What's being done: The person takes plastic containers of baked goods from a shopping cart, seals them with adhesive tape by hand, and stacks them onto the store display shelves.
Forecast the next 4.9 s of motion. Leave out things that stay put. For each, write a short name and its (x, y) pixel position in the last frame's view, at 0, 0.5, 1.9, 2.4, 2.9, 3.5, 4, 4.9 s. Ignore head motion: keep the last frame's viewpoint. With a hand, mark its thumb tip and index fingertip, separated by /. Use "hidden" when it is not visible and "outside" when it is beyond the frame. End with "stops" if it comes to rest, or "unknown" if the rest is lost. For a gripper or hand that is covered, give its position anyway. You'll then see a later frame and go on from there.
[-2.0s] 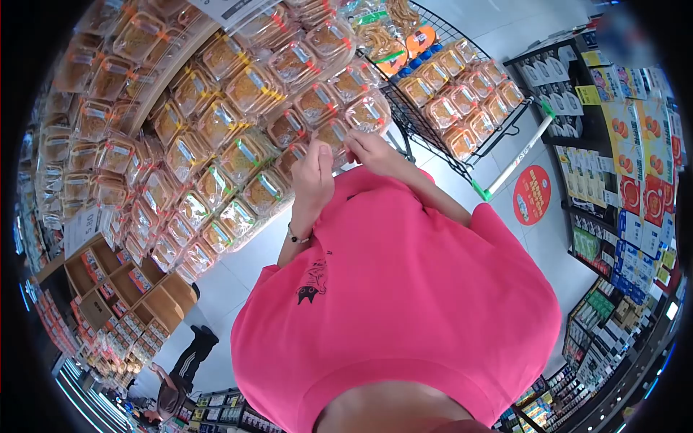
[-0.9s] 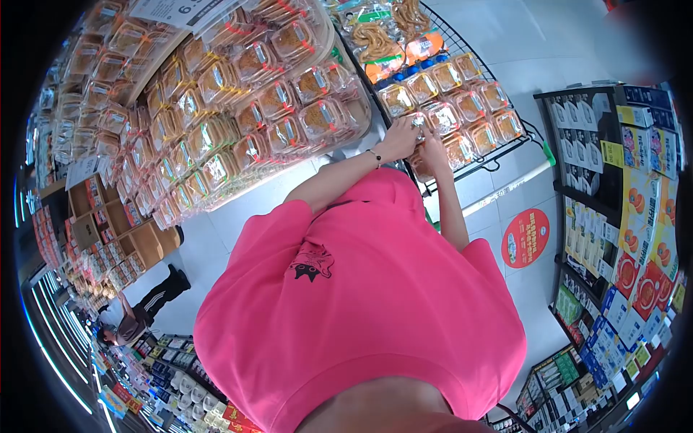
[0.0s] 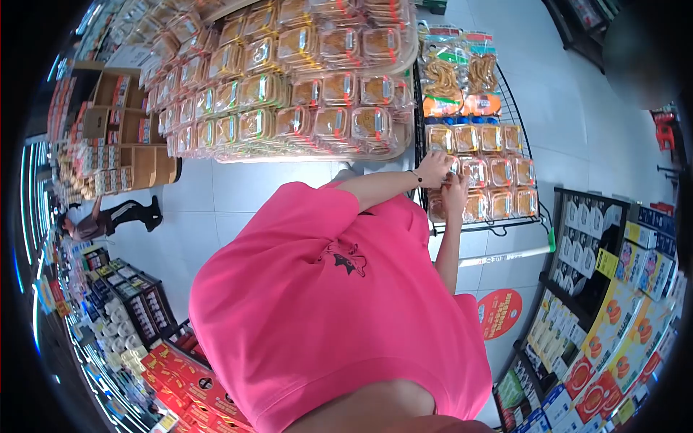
clear pastry box with red trim: (447, 169) (446, 170) (309, 83) (313, 87) (312, 89) (339, 86) stops
left hand: (441, 182)/(451, 160) (437, 178)/(434, 161) (295, 100)/(299, 79) (297, 99)/(300, 84) (298, 105)/(300, 102) (304, 101)/(307, 95) (301, 108)/(304, 100) (418, 175)/(422, 172)
right hand: (443, 186)/(451, 171) (442, 178)/(452, 164) (313, 103)/(315, 87) (319, 104)/(320, 91) (314, 101)/(314, 90) (315, 102)/(319, 94) (310, 106)/(311, 97) (425, 176)/(428, 177)

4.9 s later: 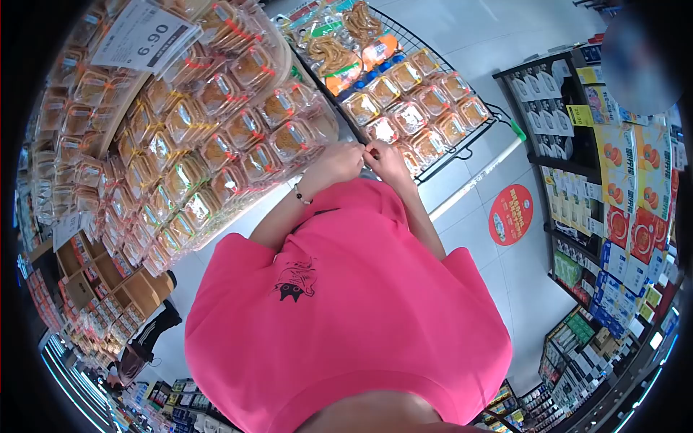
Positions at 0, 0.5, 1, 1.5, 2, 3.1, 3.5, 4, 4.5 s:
clear pastry box with red trim: (409, 117) (409, 117) (407, 114) (405, 113) (404, 114) (322, 166) (260, 171) (230, 186) (226, 187)
left hand: (358, 159)/(361, 153) (406, 146)/(408, 130) (410, 132)/(407, 114) (408, 133)/(403, 110) (407, 132)/(401, 108) (329, 184)/(323, 162) (267, 182)/(248, 165) (238, 198)/(222, 189) (223, 203)/(217, 195)
right hand: (365, 155)/(369, 153) (419, 128)/(417, 121) (421, 126)/(419, 112) (418, 128)/(412, 112) (414, 127)/(409, 113) (328, 180)/(323, 165) (275, 180)/(261, 168) (246, 191)/(232, 180) (240, 189)/(230, 179)

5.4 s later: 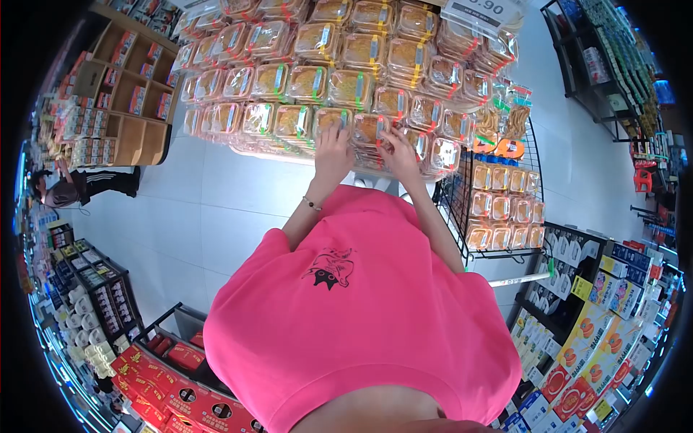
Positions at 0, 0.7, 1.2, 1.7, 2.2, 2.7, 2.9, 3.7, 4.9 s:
clear pastry box with red trim: (522, 210) (522, 210) (522, 210) (522, 210) (521, 207) (519, 208) (519, 207) (501, 200) (431, 156)
left hand: (350, 148)/(348, 128) (425, 170)/(427, 162) (474, 202)/(477, 199) (516, 219)/(521, 210) (514, 223)/(520, 210) (511, 223)/(519, 208) (510, 221)/(519, 207) (494, 210)/(500, 197) (423, 171)/(427, 155)
right hand: (380, 148)/(383, 133) (417, 165)/(425, 146) (464, 201)/(474, 187) (514, 218)/(521, 214) (527, 219)/(529, 217) (525, 211)/(525, 213) (523, 214)/(527, 211) (505, 215)/(510, 208) (435, 179)/(439, 170)

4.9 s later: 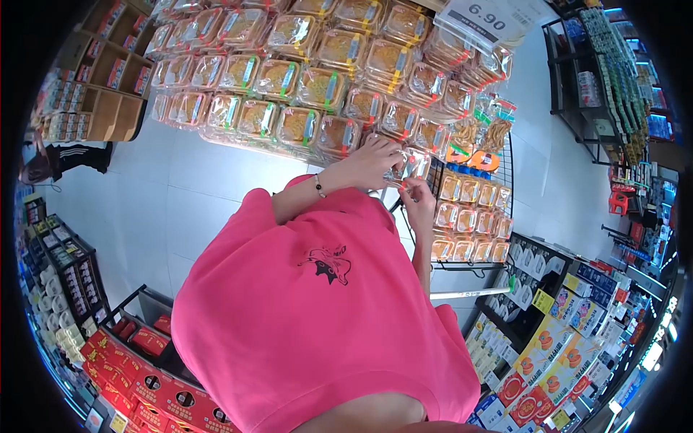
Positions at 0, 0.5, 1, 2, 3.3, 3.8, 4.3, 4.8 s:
clear pastry box with red trim: (398, 168) (381, 110) (364, 102) stops
left hand: (388, 182)/(394, 167) (365, 124)/(377, 108) (355, 120)/(361, 104) (353, 116)/(359, 104) (472, 217)/(473, 214) (501, 236)/(503, 232) (494, 236)/(503, 227) (490, 231)/(500, 220)
right hand: (400, 191)/(405, 182) (385, 133)/(389, 120) (374, 126)/(379, 115) (366, 125)/(372, 115) (457, 213)/(455, 207) (496, 236)/(497, 231) (503, 233)/(504, 230) (500, 229)/(499, 227)

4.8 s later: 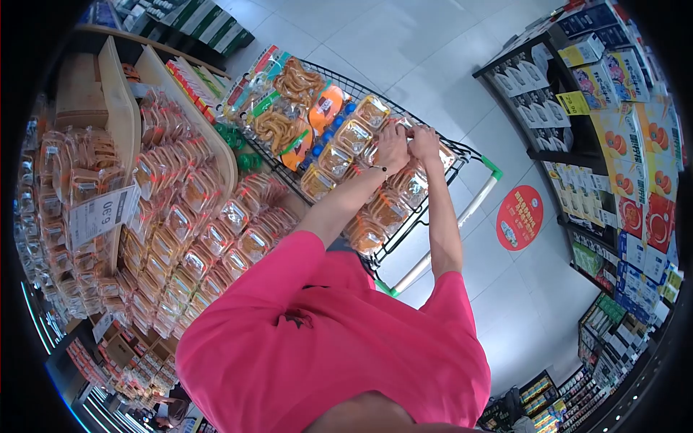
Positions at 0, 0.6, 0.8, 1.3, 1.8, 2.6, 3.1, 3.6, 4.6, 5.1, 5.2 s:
clear pastry box with red trim: (402, 131) (379, 154) (364, 176) (332, 243) (280, 265) (239, 259) (235, 261) (236, 259) (232, 264) stops
left hand: (405, 152)/(400, 130) (376, 169)/(370, 151) (366, 196)/(359, 176) (330, 271)/(317, 252) (278, 285)/(262, 281) (241, 277)/(225, 270) (235, 280)/(227, 273) (236, 278)/(226, 271) (247, 279)/(237, 270) (312, 253)/(311, 241) (323, 241)/(321, 229)
right hand: (409, 137)/(409, 135) (395, 168)/(387, 151) (384, 195)/(378, 175) (353, 259)/(348, 247) (299, 275)/(291, 261) (253, 263)/(244, 256) (251, 270)/(243, 262) (247, 273)/(238, 263) (249, 273)/(244, 262) (316, 242)/(315, 232) (327, 229)/(327, 219)

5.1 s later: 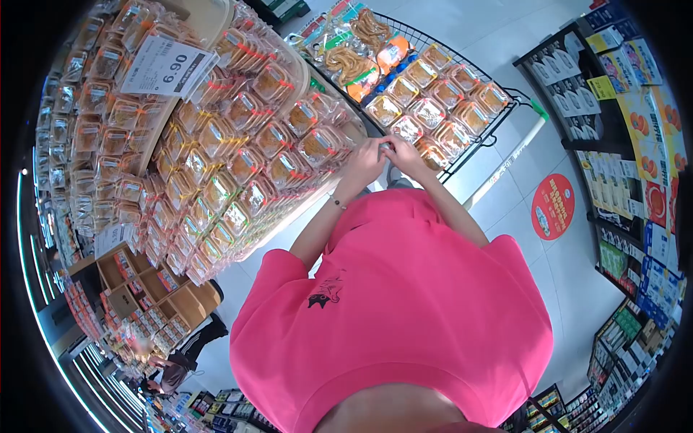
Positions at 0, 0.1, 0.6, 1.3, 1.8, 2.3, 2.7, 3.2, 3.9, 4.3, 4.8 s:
clear pastry box with red trim: (406, 130) (406, 130) (405, 130) (406, 129) (403, 129) (397, 126) (373, 158) (327, 157) (304, 111) stops
left hand: (383, 152)/(383, 141) (392, 149)/(391, 137) (408, 145)/(405, 129) (405, 140)/(401, 130) (409, 138)/(399, 123) (404, 142)/(394, 126) (378, 175)/(368, 160) (332, 177)/(318, 160) (308, 129)/(295, 110) (301, 129)/(291, 117) (298, 129)/(292, 117)
right hand: (383, 151)/(383, 142) (394, 143)/(394, 135) (415, 137)/(415, 131) (415, 139)/(413, 131) (415, 138)/(412, 129) (413, 136)/(408, 118) (385, 173)/(379, 148) (339, 169)/(333, 147) (319, 118)/(307, 101) (311, 122)/(305, 103) (309, 125)/(305, 105)

